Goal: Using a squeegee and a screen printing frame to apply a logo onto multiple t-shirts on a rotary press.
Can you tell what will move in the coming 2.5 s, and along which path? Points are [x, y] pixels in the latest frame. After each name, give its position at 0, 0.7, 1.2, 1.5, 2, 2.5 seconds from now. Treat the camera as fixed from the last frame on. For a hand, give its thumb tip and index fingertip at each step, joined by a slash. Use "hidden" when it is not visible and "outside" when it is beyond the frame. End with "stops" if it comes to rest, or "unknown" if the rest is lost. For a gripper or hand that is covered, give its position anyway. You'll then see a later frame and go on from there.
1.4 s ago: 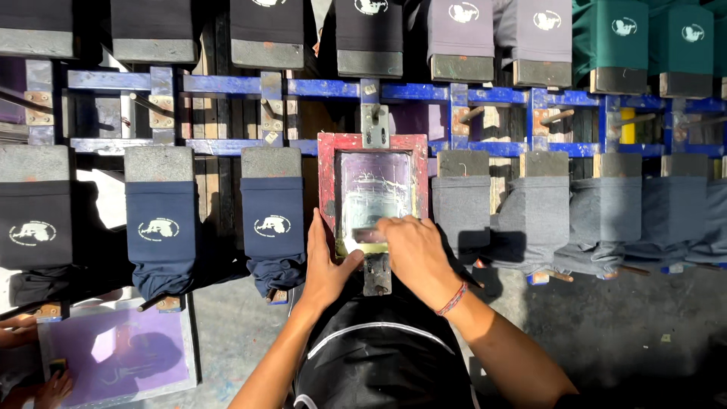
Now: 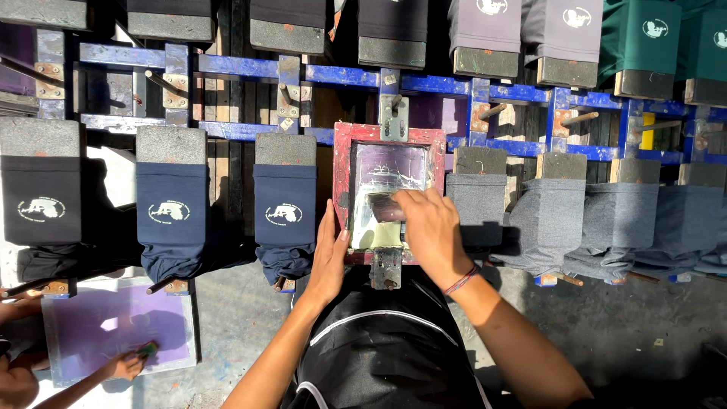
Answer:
red screen printing frame: [389, 194] [389, 194] [421, 204] [500, 209] [506, 198] [495, 195]
small wooden squeegee: [394, 208] [389, 246] [425, 265] [504, 243] [514, 244] [494, 237]
left hand: [346, 230]/[331, 200] [385, 252]/[329, 195] [412, 260]/[350, 198] [507, 240]/[435, 204] [513, 247]/[444, 203] [498, 251]/[434, 203]
right hand: [407, 214]/[394, 212] [404, 263]/[386, 243] [462, 263]/[479, 204] [545, 238]/[542, 210] [542, 245]/[551, 197] [506, 245]/[499, 227]

